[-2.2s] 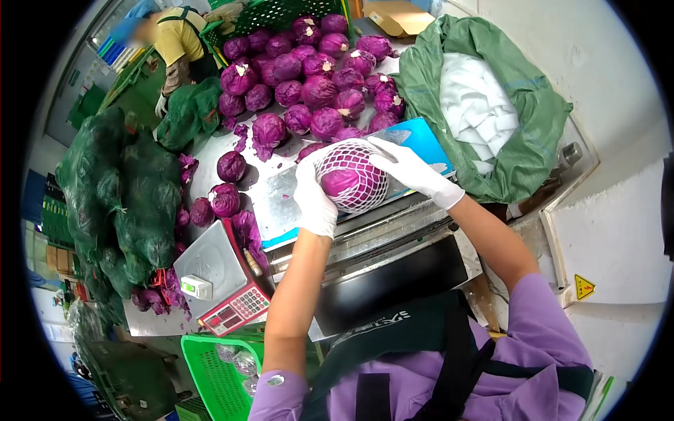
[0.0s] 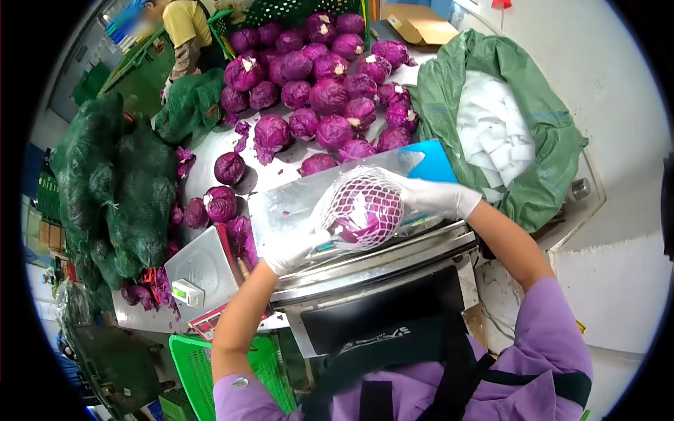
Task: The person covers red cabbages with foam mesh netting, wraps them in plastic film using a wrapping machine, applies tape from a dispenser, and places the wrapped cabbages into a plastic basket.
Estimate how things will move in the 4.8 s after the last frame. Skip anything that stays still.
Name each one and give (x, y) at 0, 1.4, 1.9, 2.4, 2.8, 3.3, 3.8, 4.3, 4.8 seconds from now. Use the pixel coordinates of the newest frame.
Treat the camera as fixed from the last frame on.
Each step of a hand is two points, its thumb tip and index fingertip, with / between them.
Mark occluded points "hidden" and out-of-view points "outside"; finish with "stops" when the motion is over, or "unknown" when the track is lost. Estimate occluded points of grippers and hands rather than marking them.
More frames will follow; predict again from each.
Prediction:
red cabbage in white foam net: (364, 207) (361, 357) (326, 359) (300, 365) outside outside (336, 368) (248, 359) (170, 340)
clear plastic film sheet: (360, 210) (370, 357) (336, 352) (300, 363) (306, 419) outside (336, 368) (248, 359) (170, 340)
left hand: (330, 224)/(340, 187) (291, 347)/(296, 352) (259, 348)/(267, 352) (280, 330)/(284, 329) (320, 380)/(330, 371) (285, 376)/(303, 371) (302, 392)/(308, 350) (223, 374)/(237, 343) (161, 354)/(165, 331)
right hand: (391, 194)/(376, 166) (448, 326)/(443, 326) (407, 316)/(407, 313) (295, 338)/(289, 332) (300, 396)/(306, 383) outside/(271, 415) (329, 334)/(319, 340) (258, 359)/(251, 329) (194, 303)/(197, 295)

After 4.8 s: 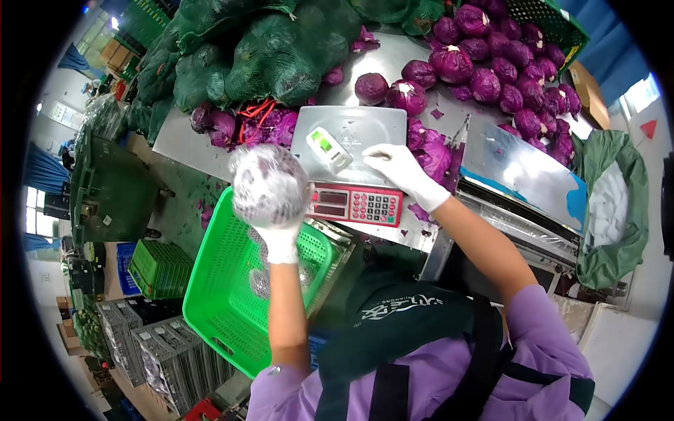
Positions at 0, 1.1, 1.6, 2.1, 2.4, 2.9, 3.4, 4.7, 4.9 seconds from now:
red cabbage in white foam net: (271, 186) (276, 121) (285, 149) (286, 155) (286, 158) (287, 164) (337, 202) (335, 196) (340, 199)
clear plastic film sheet: (271, 186) (276, 121) (285, 149) (286, 155) (286, 158) (287, 164) (337, 202) (335, 196) (340, 199)
left hand: (243, 196)/(268, 172) (255, 130)/(282, 108) (262, 158)/(289, 137) unknown
right hand: (366, 162)/(365, 157) (336, 150)/(338, 155) (338, 147)/(340, 154) (345, 175)/(347, 177) (350, 178)/(355, 181) (386, 169)/(392, 174) (360, 169)/(357, 166) (362, 168)/(363, 169) (366, 178)/(367, 180)

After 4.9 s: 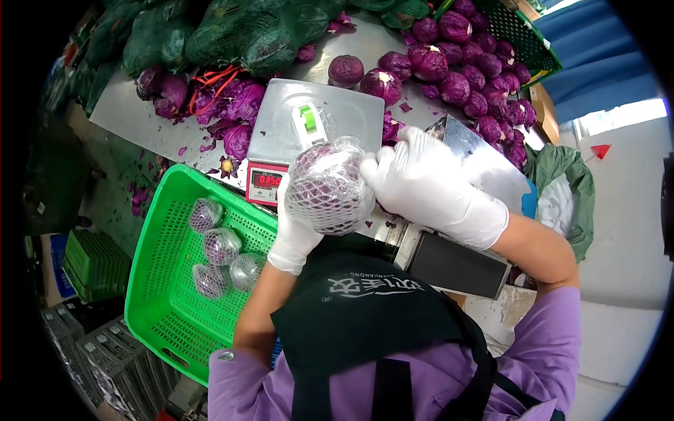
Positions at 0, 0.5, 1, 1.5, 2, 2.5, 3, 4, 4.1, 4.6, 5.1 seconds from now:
red cabbage in white foam net: (330, 187) (323, 177) (301, 156) (311, 162) (328, 174) (326, 172) (321, 170) (198, 280) (204, 309) (226, 287) hidden
clear plastic film sheet: (330, 187) (323, 177) (301, 156) (311, 162) (328, 174) (326, 172) (321, 170) (198, 280) (204, 309) (226, 287) hidden
left hand: (291, 171)/(324, 156) (279, 166)/(317, 150) (260, 159)/(307, 139) (267, 159)/(316, 141) (280, 159)/(316, 143) (270, 162)/(306, 142) (271, 165)/(306, 143) (179, 289)/(190, 266) (185, 307)/(196, 292) (202, 213)/(193, 206) (456, 94)/(437, 75)
right hand: (388, 168)/(395, 171) (385, 184)/(388, 181) (374, 184)/(359, 152) (382, 138)/(380, 128) (368, 144)/(373, 163) (364, 166)/(379, 182) (366, 168)/(385, 188) (389, 203)/(388, 210) (397, 205)/(394, 212) (433, 218)/(423, 224) (530, 232)/(522, 232)

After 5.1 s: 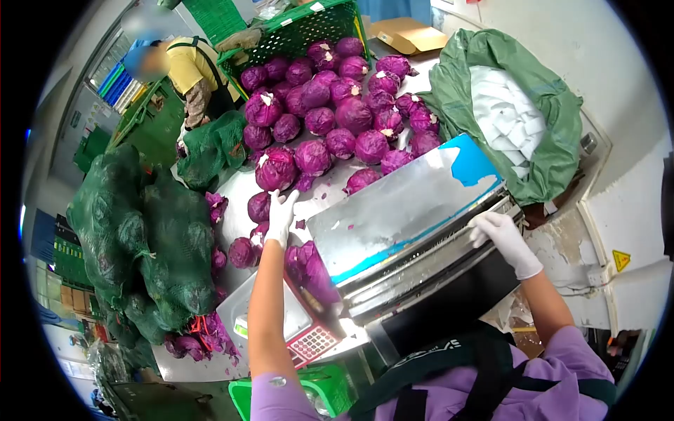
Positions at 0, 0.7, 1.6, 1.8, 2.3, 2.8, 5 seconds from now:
red cabbage: (313, 158) (306, 161) (422, 202) (419, 205) (432, 220) stops
white foam net sleeve: hidden hidden (438, 157) (414, 162) (432, 221) (488, 320) (506, 256)
left hand: (296, 192)/(276, 189) (314, 144)/(297, 149) (408, 189)/(406, 204) (411, 206)/(380, 187) (445, 228)/(432, 210) (444, 245)/(456, 217) (422, 254)/(447, 250)
right hand: (477, 221)/(471, 228) (509, 127)/(505, 131) (476, 183)/(468, 181) (447, 186)/(441, 188) (484, 221)/(475, 222) (473, 243)/(473, 236) (487, 246)/(477, 236)

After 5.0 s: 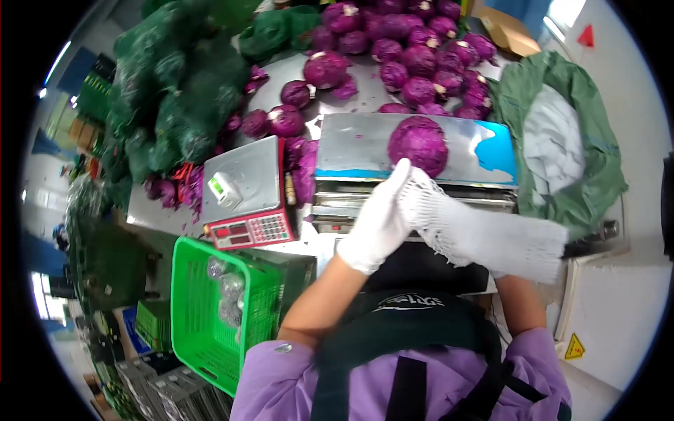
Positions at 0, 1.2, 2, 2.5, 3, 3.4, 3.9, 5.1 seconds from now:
red cabbage: (418, 147) (418, 147) (436, 137) (430, 151) (430, 151) (430, 151) (432, 148) (406, 269)
white foam net sleeve: (479, 232) (396, 175) (429, 135) (423, 149) (428, 152) (428, 152) (433, 148) (406, 269)
clear plastic film sheet: hidden hidden hidden hidden (422, 203) (434, 223) (430, 154) (411, 269)
left hand: (400, 164)/(426, 178) (343, 146)/(372, 140) (396, 121)/(407, 121) (372, 149)/(370, 147) (350, 199)/(372, 184) (329, 234)/(334, 230) (409, 151)/(400, 118) (331, 251)/(333, 257)
right hand: (468, 220)/(464, 206) (467, 144)/(441, 164) (481, 126)/(463, 117) (475, 156)/(474, 144) (499, 203)/(480, 192) (526, 241)/(518, 237) (460, 179)/(453, 122) (482, 268)/(475, 271)

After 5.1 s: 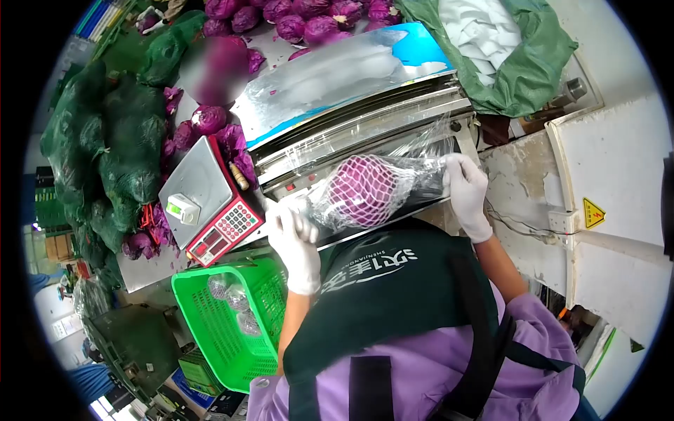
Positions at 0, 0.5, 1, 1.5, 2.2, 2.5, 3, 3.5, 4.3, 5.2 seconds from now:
red cabbage: (363, 191) (317, 242) (288, 283) (268, 322) (254, 254) (185, 276) (161, 255) (169, 239) stops
white foam net sleeve: (363, 191) (318, 242) (286, 283) (265, 323) (252, 255) (184, 277) (161, 255) (168, 240) stops
white and green tape dispenser: (183, 208) (183, 208) (183, 208) (183, 208) (183, 208) (183, 208) (181, 210) (171, 212) (167, 212) (162, 214)
clear plastic film sheet: (371, 189) (330, 234) (289, 279) (271, 316) (257, 252) (187, 275) (164, 253) (172, 238) stops
left hand: (284, 208)/(288, 214) (260, 239)/(264, 240) (282, 224)/(285, 217) (272, 243)/(293, 238) (267, 283)/(234, 255) (176, 307)/(182, 272) (155, 278)/(161, 245) (163, 261)/(168, 228) stops
right hand: (449, 159)/(444, 165) (385, 189)/(379, 183) (264, 242)/(256, 232) (209, 310)/(207, 294) (250, 209)/(252, 219) (176, 238)/(182, 235) (178, 212)/(188, 205) (174, 209)/(178, 210) (190, 216)/(197, 218) (204, 202)/(207, 201)

